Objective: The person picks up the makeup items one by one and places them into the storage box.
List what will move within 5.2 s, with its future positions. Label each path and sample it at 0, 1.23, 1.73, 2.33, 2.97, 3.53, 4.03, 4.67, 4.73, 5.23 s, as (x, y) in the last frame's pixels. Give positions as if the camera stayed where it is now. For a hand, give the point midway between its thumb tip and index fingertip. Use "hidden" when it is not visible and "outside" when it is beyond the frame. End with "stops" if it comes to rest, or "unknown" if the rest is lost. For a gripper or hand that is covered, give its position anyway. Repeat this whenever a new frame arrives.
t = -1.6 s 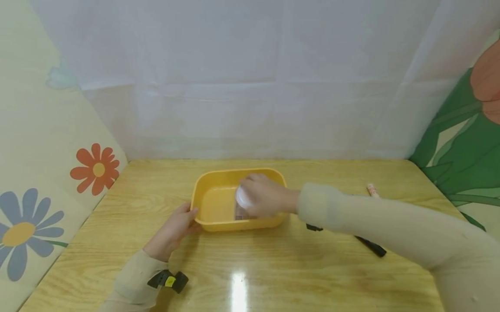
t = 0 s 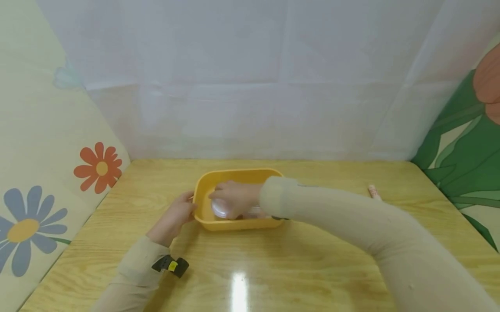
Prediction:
right hand: (218, 209) (204, 219) (225, 209) (231, 209) (245, 196) (254, 202) (265, 203) (276, 205) (278, 206) (290, 205)

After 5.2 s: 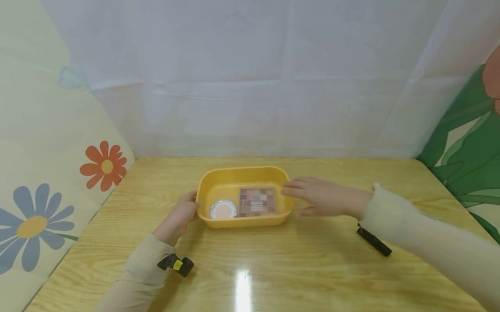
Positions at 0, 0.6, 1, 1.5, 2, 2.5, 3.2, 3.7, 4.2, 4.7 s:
right hand: (292, 204) (302, 206) (308, 208) (314, 212) (320, 215) (328, 215) (336, 218) (340, 220) (343, 222) (349, 225)

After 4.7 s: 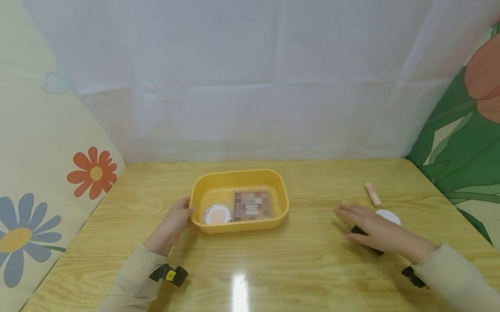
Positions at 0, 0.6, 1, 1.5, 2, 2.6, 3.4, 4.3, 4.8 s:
small round white cosmetic jar: (388, 219) (388, 219) (388, 219) (384, 222) (384, 222) (384, 222) (376, 215) (347, 206) (328, 204)
right hand: (344, 225) (351, 223) (358, 221) (373, 221) (378, 222) (381, 222) (374, 215) (343, 207) (323, 206)

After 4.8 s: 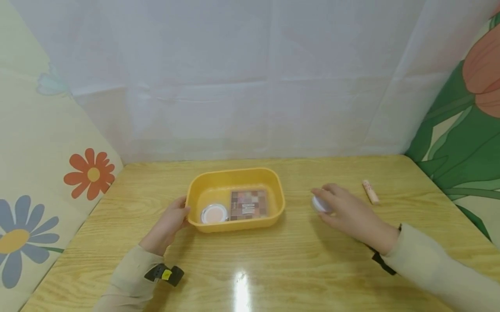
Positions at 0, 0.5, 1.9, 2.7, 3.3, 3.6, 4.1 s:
small round white cosmetic jar: (322, 203) (303, 204) (261, 206) (252, 199) (243, 198) (239, 196) (234, 194)
right hand: (318, 204) (299, 206) (255, 206) (248, 202) (240, 200) (235, 199) (230, 197)

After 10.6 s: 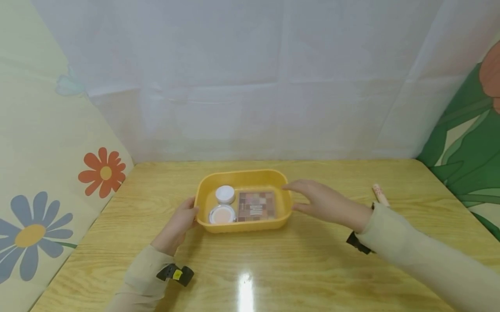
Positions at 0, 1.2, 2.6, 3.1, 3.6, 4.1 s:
right hand: (289, 199) (303, 204) (323, 214) (331, 215) (338, 218) (347, 223)

